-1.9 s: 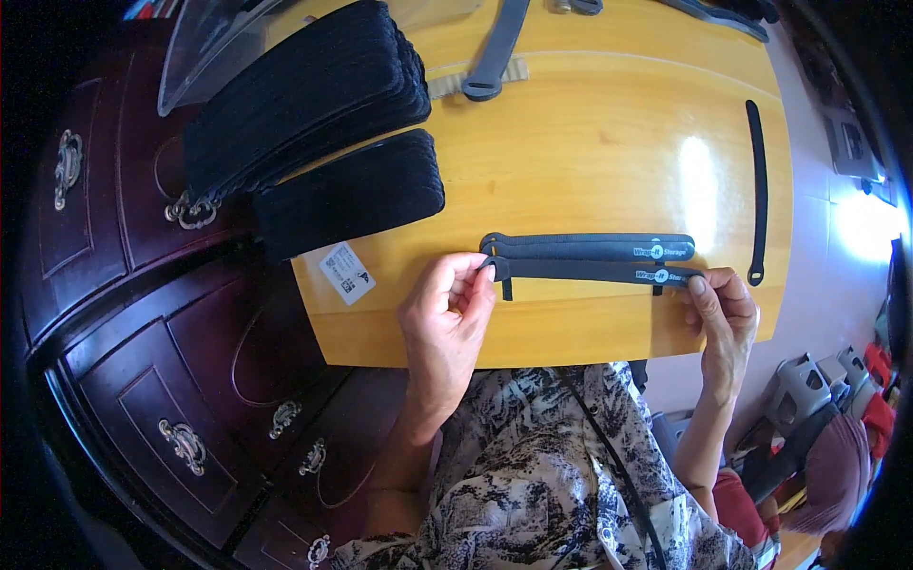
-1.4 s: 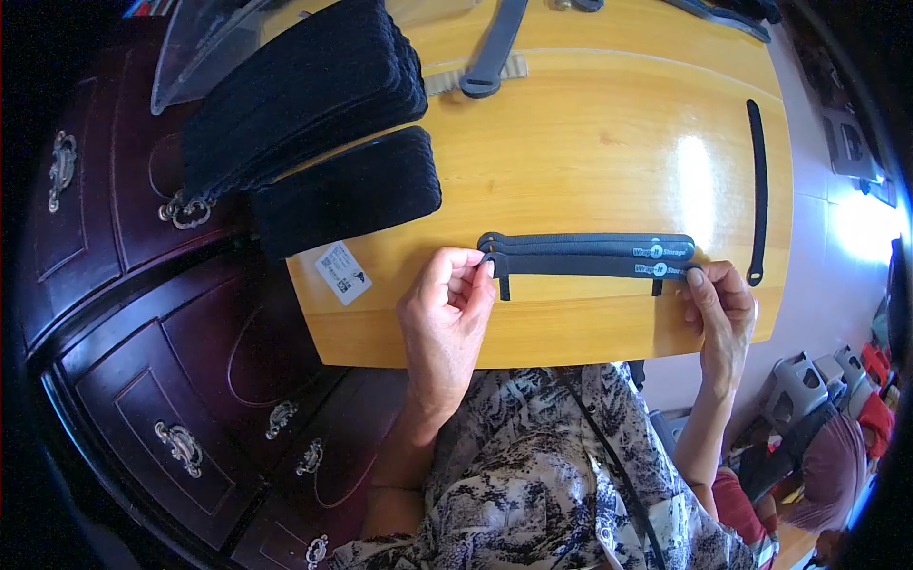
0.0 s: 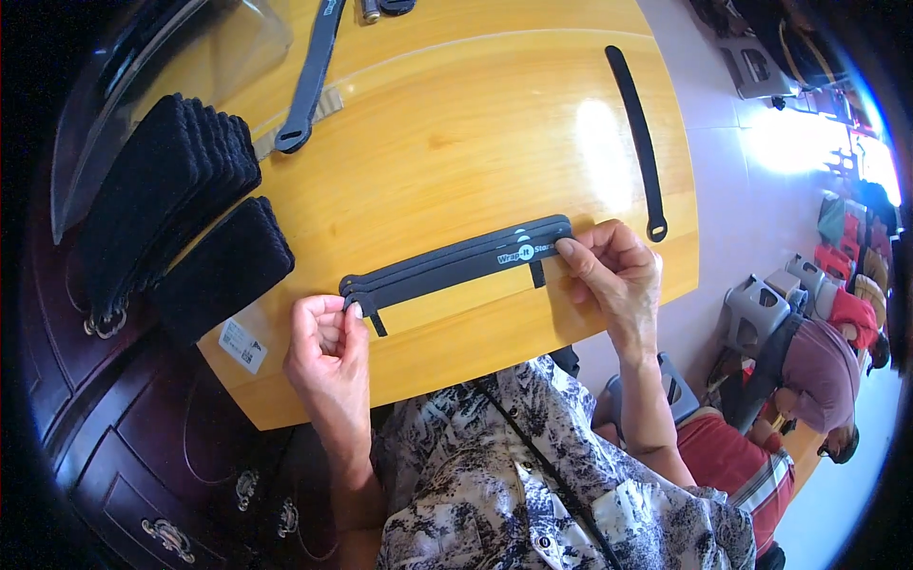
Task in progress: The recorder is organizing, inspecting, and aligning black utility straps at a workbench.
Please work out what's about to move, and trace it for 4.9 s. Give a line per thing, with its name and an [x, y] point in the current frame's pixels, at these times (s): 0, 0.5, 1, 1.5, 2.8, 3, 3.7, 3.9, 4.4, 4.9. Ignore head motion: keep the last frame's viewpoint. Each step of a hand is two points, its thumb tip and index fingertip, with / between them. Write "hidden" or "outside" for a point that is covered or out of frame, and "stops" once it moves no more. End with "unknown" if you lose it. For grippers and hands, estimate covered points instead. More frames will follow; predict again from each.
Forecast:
black hook-and-loop strap with logo: [456, 272] [456, 271] [452, 271] [452, 262] [457, 253] [464, 255] [456, 264] stops
black hook-and-loop strap with logo: [642, 140] [642, 140] [642, 140] [642, 140] [642, 140] [644, 145] [641, 216] [608, 265] [540, 326] [478, 316]
left hand: [355, 307]/[341, 307] [354, 307]/[341, 309] [351, 304]/[337, 305] [355, 298]/[351, 300] [430, 314]/[432, 269] [429, 315]/[431, 271] [557, 347]/[556, 309] [555, 354]/[549, 309] [429, 356]/[433, 345] [385, 342]/[384, 326]
right hand: [564, 244]/[574, 252] [563, 242]/[573, 250] [561, 232]/[581, 240] [560, 225]/[575, 228] [524, 225]/[545, 233] [632, 199]/[647, 208] [641, 255]/[626, 253] [589, 303]/[575, 295] [578, 302]/[557, 303] [580, 293]/[567, 282]

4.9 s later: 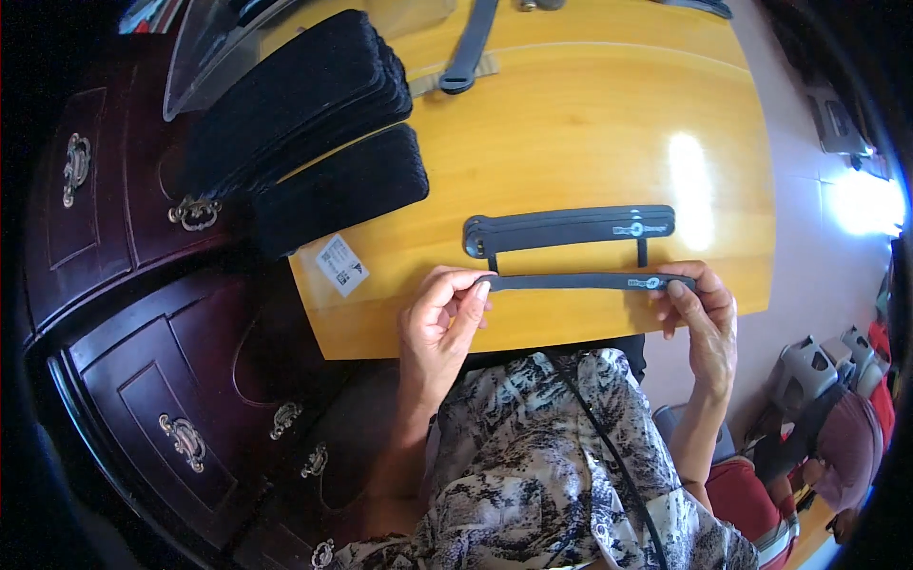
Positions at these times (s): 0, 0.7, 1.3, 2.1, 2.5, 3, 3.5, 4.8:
black hook-and-loop strap with logo: [585, 281] [577, 259] [580, 255] [567, 250] [568, 249] [566, 249] [564, 249] [566, 221]
left hand: [490, 292]/[492, 276] [478, 263]/[469, 260] [480, 257]/[468, 257] [468, 260]/[449, 253] [468, 261]/[450, 254] [466, 260]/[449, 254] [464, 257]/[448, 252] [556, 240]/[543, 228]
right hand: [672, 283]/[661, 272] [683, 265]/[679, 267] [684, 259]/[685, 262] [666, 248]/[672, 252] [663, 245]/[670, 251] [663, 242]/[669, 248] [662, 237]/[675, 238] [596, 226]/[631, 235]

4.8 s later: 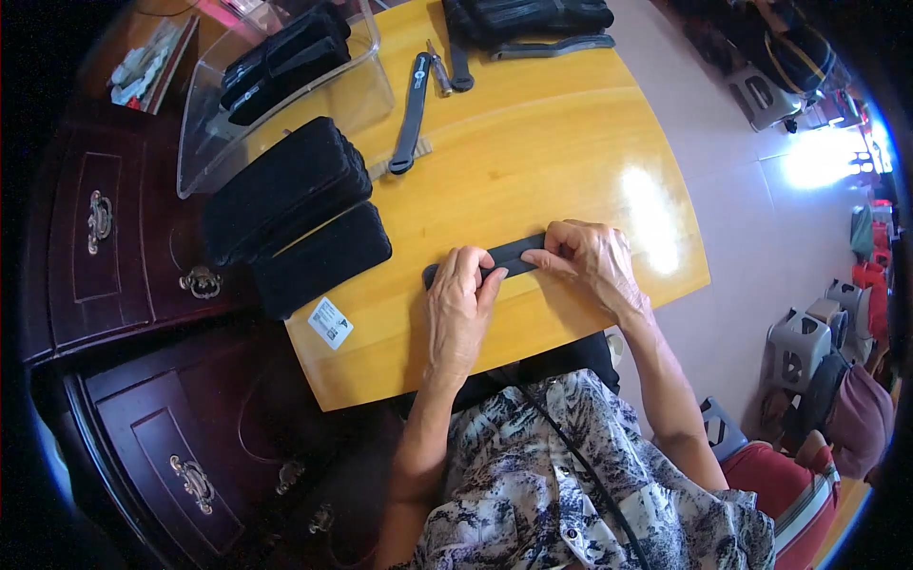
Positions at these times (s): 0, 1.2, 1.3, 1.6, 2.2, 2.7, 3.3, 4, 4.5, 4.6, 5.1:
thin bunch of black straps: [414, 113] [432, 121] [446, 124] [625, 230] [666, 236] [683, 250] [679, 252] [678, 248] [698, 259] [696, 255] [704, 243]
left hand: [500, 275]/[486, 267] [421, 203]/[413, 202] [428, 214]/[420, 213] [571, 271]/[561, 269] [633, 315]/[635, 298] [650, 327]/[657, 313] [654, 328]/[659, 313] [657, 321]/[652, 304] [653, 300]/[651, 292] [655, 299]/[654, 291] [677, 300]/[672, 295]
right hand: [530, 257]/[563, 257] [603, 265]/[615, 280] [601, 266]/[613, 281] [589, 271]/[602, 269] [658, 307]/[665, 298] [668, 335]/[672, 326] [668, 331]/[676, 327] [660, 323]/[667, 322] [677, 310]/[673, 311] [671, 311]/[683, 285] [694, 284]/[688, 270]

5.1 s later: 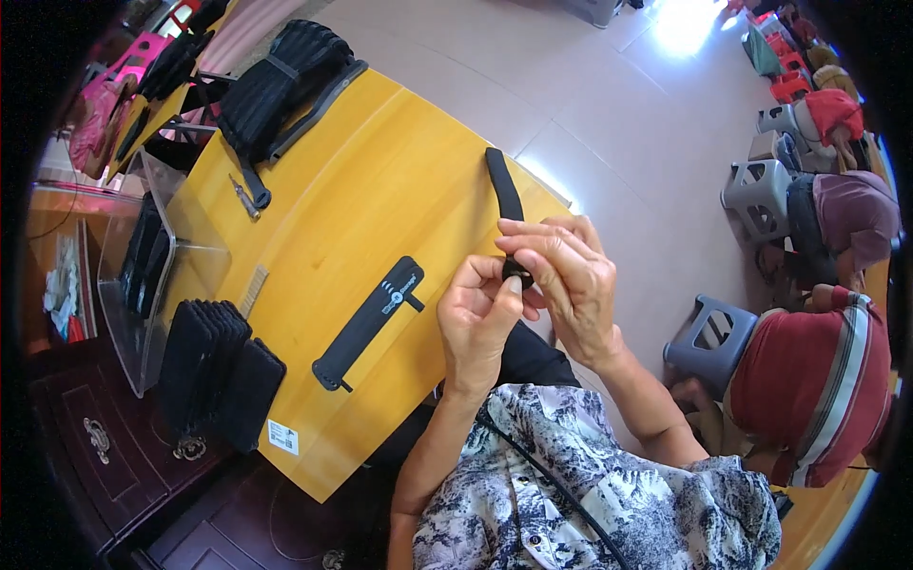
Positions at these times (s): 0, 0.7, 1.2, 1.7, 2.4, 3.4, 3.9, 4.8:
thin bunch of black straps: [509, 204] [506, 203] [475, 222] [507, 272] [516, 258] [511, 247] [507, 245] [497, 253]
black hook-and-loop strap: hidden [520, 191] [499, 165] [430, 183] [331, 220] [328, 227] stops
left hand: [517, 279]/[513, 274] [499, 294]/[496, 285] [459, 316]/[460, 308] [482, 348]/[484, 336] [491, 356]/[493, 342] [535, 336]/[532, 328] [552, 325]/[546, 314] [537, 330]/[531, 319]
right hand: [522, 254]/[511, 242] [530, 114]/[518, 141] [504, 69]/[505, 92] [462, 74]/[461, 76] [324, 291]/[316, 264] [556, 335]/[559, 318] [564, 323]/[570, 307] [556, 329]/[561, 316]

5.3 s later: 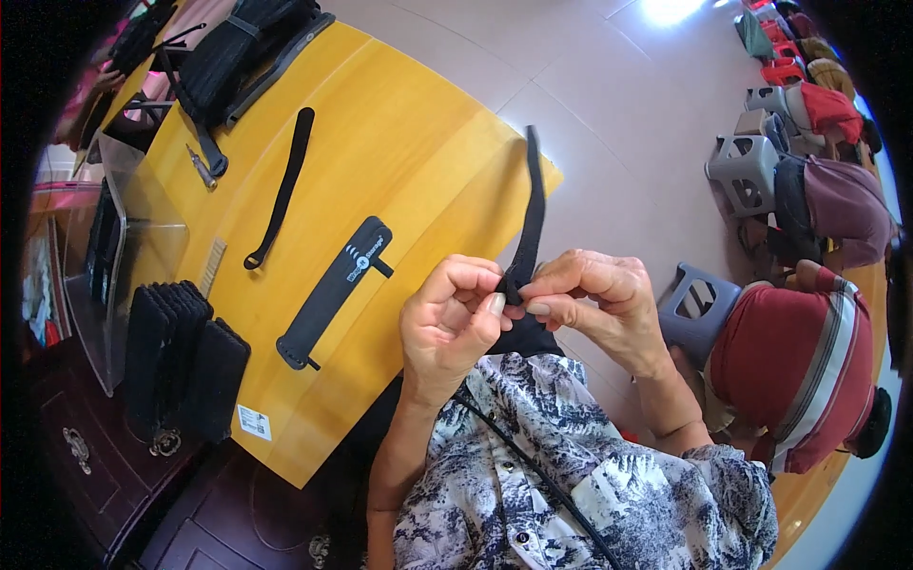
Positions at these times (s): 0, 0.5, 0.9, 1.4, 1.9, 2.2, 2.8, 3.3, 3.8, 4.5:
thin bunch of black straps: [535, 211] [503, 201] [495, 199] [491, 198] [492, 209] [493, 212] [514, 178] [567, 124] [359, 91] [359, 91]
black hook-and-loop strap with logo: hidden hidden hidden hidden hidden hidden hidden [586, 78] outside [515, 162]
left hand: [499, 304]/[493, 283] [503, 301]/[495, 281] [500, 300]/[493, 282] [506, 299]/[499, 281] [501, 308]/[494, 290] [498, 311]/[490, 292] [502, 268]/[502, 252] [527, 219]/[522, 218] [352, 144]/[355, 156] [333, 213]/[334, 199]
right hand: [535, 304]/[535, 295] [531, 299]/[534, 284] [532, 299]/[532, 283] [532, 295]/[535, 283] [530, 298]/[533, 292] [529, 302]/[538, 300] [506, 292]/[506, 235] [632, 13]/[605, 17] outside [649, 74]/[600, 74]

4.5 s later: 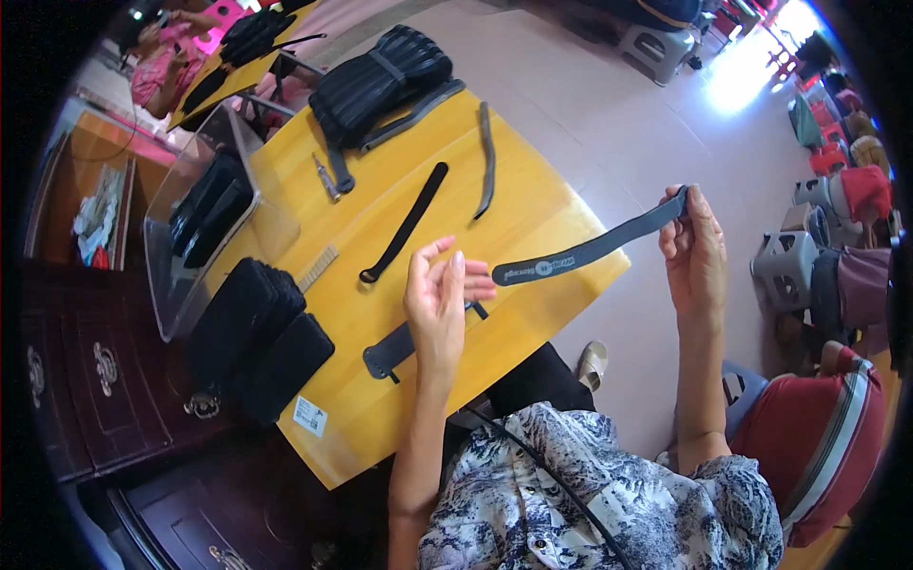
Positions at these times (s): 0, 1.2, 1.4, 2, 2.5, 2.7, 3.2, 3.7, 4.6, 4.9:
black hook-and-loop strap with logo: [602, 247] [376, 393] [366, 380] [368, 337] [382, 336] [371, 342] [365, 351] [370, 352] [370, 344] [379, 337]
left hand: [458, 255]/[456, 244] [414, 430]/[402, 418] [421, 433]/[404, 422] [418, 416]/[404, 408] [393, 425]/[384, 416] [387, 428]/[377, 418] [390, 436]/[378, 430] [394, 434]/[380, 431] [396, 422]/[379, 423] [393, 414]/[377, 414]
right hand: [703, 190]/[670, 188] [428, 427]/[437, 408] [430, 442]/[434, 418] [434, 407]/[424, 395] [407, 421]/[398, 407] [403, 421]/[395, 407] [402, 428]/[393, 418] [405, 433]/[401, 422] [398, 426]/[401, 411] [397, 419]/[399, 405]

